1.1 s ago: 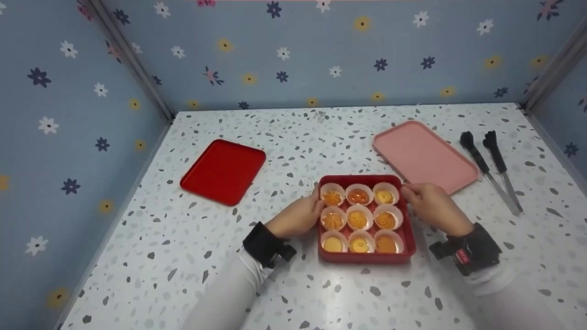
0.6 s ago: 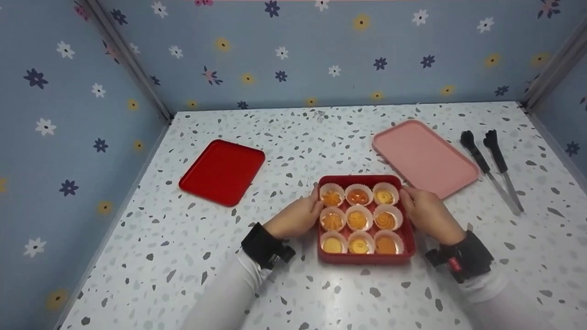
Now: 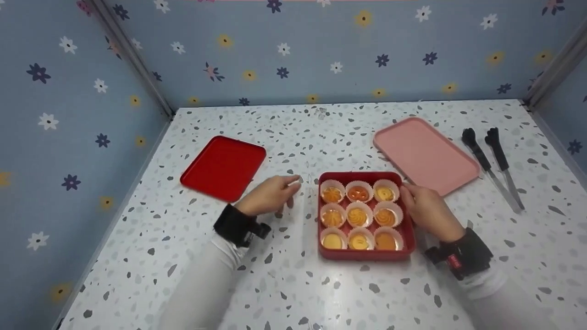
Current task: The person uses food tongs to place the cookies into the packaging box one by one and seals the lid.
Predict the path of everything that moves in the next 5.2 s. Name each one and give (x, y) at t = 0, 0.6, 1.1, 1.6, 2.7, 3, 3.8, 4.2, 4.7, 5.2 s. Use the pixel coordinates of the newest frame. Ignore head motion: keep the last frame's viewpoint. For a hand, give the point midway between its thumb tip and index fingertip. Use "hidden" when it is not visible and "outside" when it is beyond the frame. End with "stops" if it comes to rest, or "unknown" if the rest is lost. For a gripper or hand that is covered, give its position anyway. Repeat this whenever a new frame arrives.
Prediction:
red square lid: (224, 169) (226, 168) (231, 169) (241, 165) (321, 137) (353, 151) (358, 170) (369, 174) (367, 194) (366, 205)
left hand: (294, 177) (191, 148) (193, 159) (204, 160) (277, 137) (300, 150) (309, 156) (315, 163) (325, 189) (326, 204)
right hand: (392, 185) (391, 184) (391, 182) (391, 183) (394, 169) (392, 167) (394, 167) (404, 165) (395, 191) (393, 204)

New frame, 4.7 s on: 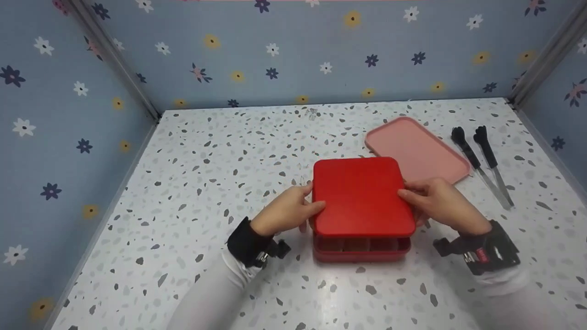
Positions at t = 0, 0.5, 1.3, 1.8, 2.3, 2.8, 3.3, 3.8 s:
red square lid: (361, 195) (360, 207) stops
left hand: (319, 191) (321, 207) (318, 201) (317, 202) stops
right hand: (388, 191) (387, 204) stops

